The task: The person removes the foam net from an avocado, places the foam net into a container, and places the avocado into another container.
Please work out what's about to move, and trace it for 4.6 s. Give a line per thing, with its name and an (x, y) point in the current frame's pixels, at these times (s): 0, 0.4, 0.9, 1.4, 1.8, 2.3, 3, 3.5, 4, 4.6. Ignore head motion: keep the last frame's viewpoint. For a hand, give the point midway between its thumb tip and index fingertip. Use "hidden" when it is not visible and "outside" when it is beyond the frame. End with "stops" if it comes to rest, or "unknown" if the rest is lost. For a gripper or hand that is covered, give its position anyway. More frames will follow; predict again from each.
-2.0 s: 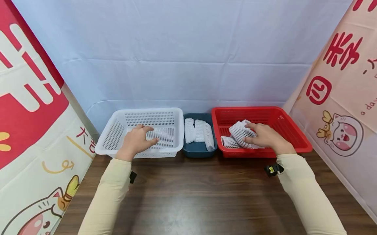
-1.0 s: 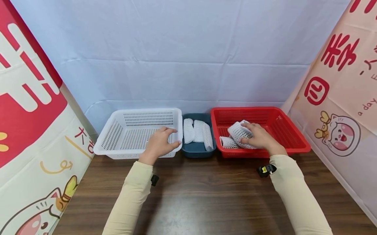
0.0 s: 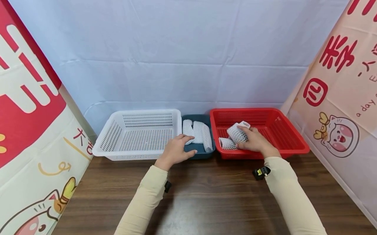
dark green avocado: (239, 134) (238, 135) (239, 136) (239, 136) (238, 134) (238, 128) (234, 133) (228, 139) (223, 145) (214, 155)
white foam net: (237, 134) (237, 134) (237, 135) (237, 135) (237, 133) (235, 127) (231, 131) (225, 138) (220, 144) (211, 154)
left hand: (200, 145) (204, 147) (212, 149) (212, 149) (209, 143) (208, 137) (208, 142) (204, 146) (200, 153) (196, 160)
right hand: (241, 136) (242, 137) (243, 137) (244, 137) (243, 135) (243, 128) (238, 134) (233, 140) (227, 146) (219, 156)

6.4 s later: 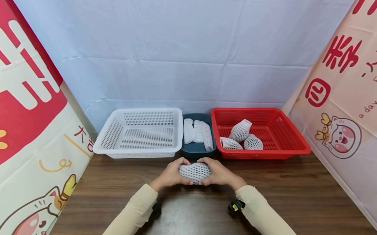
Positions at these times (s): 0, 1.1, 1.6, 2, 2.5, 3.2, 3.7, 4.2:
right hand: (203, 171) (202, 172) (212, 169) (219, 175) (214, 172) (211, 174) stops

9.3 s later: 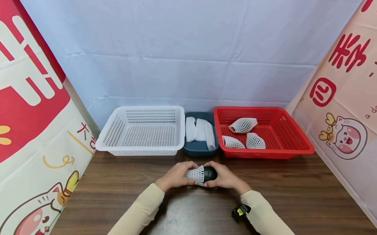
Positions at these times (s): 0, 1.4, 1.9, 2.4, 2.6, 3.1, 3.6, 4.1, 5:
dark green avocado: (206, 174) (221, 168) (221, 169) (228, 168) (232, 169) (241, 170) (251, 168) (256, 169) (261, 172)
white foam net: (196, 175) (180, 170) (181, 171) (185, 171) (189, 167) (196, 159) (199, 148) (200, 139) (204, 135)
left hand: (202, 175) (185, 168) (186, 168) (194, 162) (196, 161) (198, 153) (203, 141) (203, 134) (207, 130)
right hand: (208, 175) (224, 167) (224, 167) (232, 168) (236, 169) (245, 169) (254, 167) (259, 168) (264, 171)

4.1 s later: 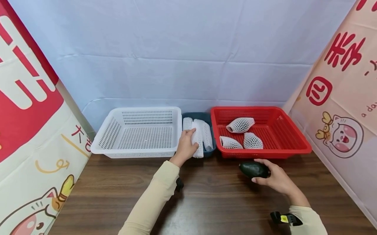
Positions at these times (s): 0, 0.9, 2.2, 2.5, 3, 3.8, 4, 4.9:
dark green avocado: (254, 170) (259, 172) (253, 170) (247, 170) (238, 167) (213, 166) (213, 166) (204, 166)
left hand: (200, 135) (205, 131) (206, 143) (206, 147) (204, 152) (205, 161) (205, 162) (204, 164)
right hand: (257, 169) (262, 171) (256, 170) (250, 170) (241, 167) (219, 165) (217, 166) (211, 166)

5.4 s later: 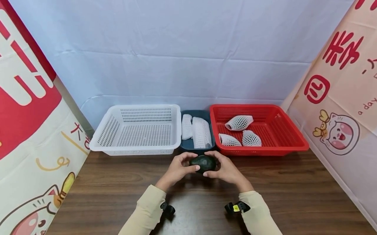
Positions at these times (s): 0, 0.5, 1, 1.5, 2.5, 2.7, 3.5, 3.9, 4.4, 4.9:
dark green avocado: (203, 164) (192, 160) (180, 154) (171, 147) (161, 138) (160, 139) (165, 126) stops
left hand: (202, 162) (192, 157) (181, 153) (172, 146) (166, 135) (166, 136) (166, 136) (169, 141) (182, 147) (190, 148)
right hand: (209, 163) (208, 163) (205, 162) (198, 162) (189, 159) (188, 159) (187, 159) (189, 159) (197, 156) (208, 150)

